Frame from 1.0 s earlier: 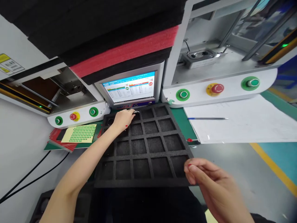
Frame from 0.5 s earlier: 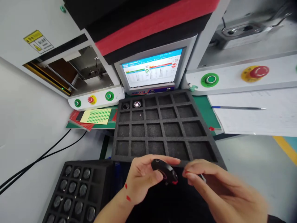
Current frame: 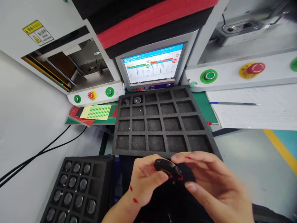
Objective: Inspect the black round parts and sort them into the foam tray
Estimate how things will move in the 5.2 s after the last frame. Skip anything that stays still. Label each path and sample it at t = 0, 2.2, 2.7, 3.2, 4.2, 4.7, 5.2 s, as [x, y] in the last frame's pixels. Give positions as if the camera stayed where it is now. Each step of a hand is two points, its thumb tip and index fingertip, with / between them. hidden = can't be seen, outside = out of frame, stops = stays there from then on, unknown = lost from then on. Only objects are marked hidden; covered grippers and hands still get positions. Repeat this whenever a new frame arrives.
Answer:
black round watch-like part: [168, 169] hidden hidden hidden [139, 114] stops
black round watch-like part: hidden hidden hidden [146, 91] [161, 152] [161, 144] [161, 144]
clear protective film: hidden hidden hidden hidden [164, 157] [202, 116] [201, 115]
small red sticker: [188, 157] hidden hidden hidden [174, 157] hidden hidden
left hand: [170, 175]/[176, 172] outside outside [167, 83]/[158, 106] [165, 154]/[170, 149] [161, 141]/[167, 143] [166, 144]/[168, 144]

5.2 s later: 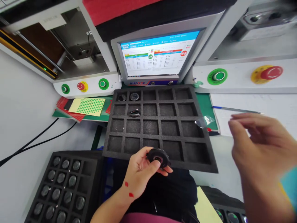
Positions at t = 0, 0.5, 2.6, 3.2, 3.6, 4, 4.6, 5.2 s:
black round watch-like part: [158, 158] [166, 193] [167, 210] [169, 206] [163, 178] [173, 190] [176, 199] [178, 203]
small red sticker: hidden hidden [185, 200] [181, 181] [176, 195] [190, 204] [188, 212] [185, 210]
left hand: [164, 160]/[165, 157] [170, 200]/[170, 188] outside/[178, 209] [175, 215]/[175, 200] [168, 186]/[172, 163] [178, 222]/[184, 170] [185, 222]/[186, 179] outside/[191, 186]

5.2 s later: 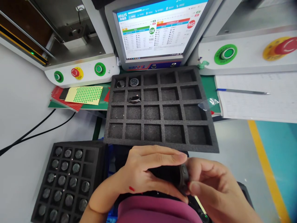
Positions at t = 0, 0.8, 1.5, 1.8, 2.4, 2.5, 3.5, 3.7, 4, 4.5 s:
black round watch-like part: [183, 178] [179, 176] [176, 159] [179, 165] [184, 179] [180, 175] [184, 177] [182, 174] [180, 174] [173, 174]
small red sticker: [190, 183] [186, 180] [178, 156] [183, 165] hidden hidden hidden hidden hidden [181, 176]
left hand: [191, 197]/[200, 159] [196, 222]/[198, 155] [177, 174]/[184, 150] [185, 180]/[192, 163] [181, 188]/[195, 163] [177, 186]/[192, 160] [176, 180]/[191, 160] [175, 180]/[188, 160] [172, 180]/[190, 160] [169, 179]/[181, 163]
right hand: [185, 186]/[190, 193] [187, 181]/[177, 163] [179, 157]/[172, 147] [185, 168]/[176, 155] [192, 177]/[194, 175] [189, 173]/[191, 173] [206, 180]/[193, 174] [229, 185]/[193, 171] [190, 175]/[187, 171] [208, 191]/[181, 170]

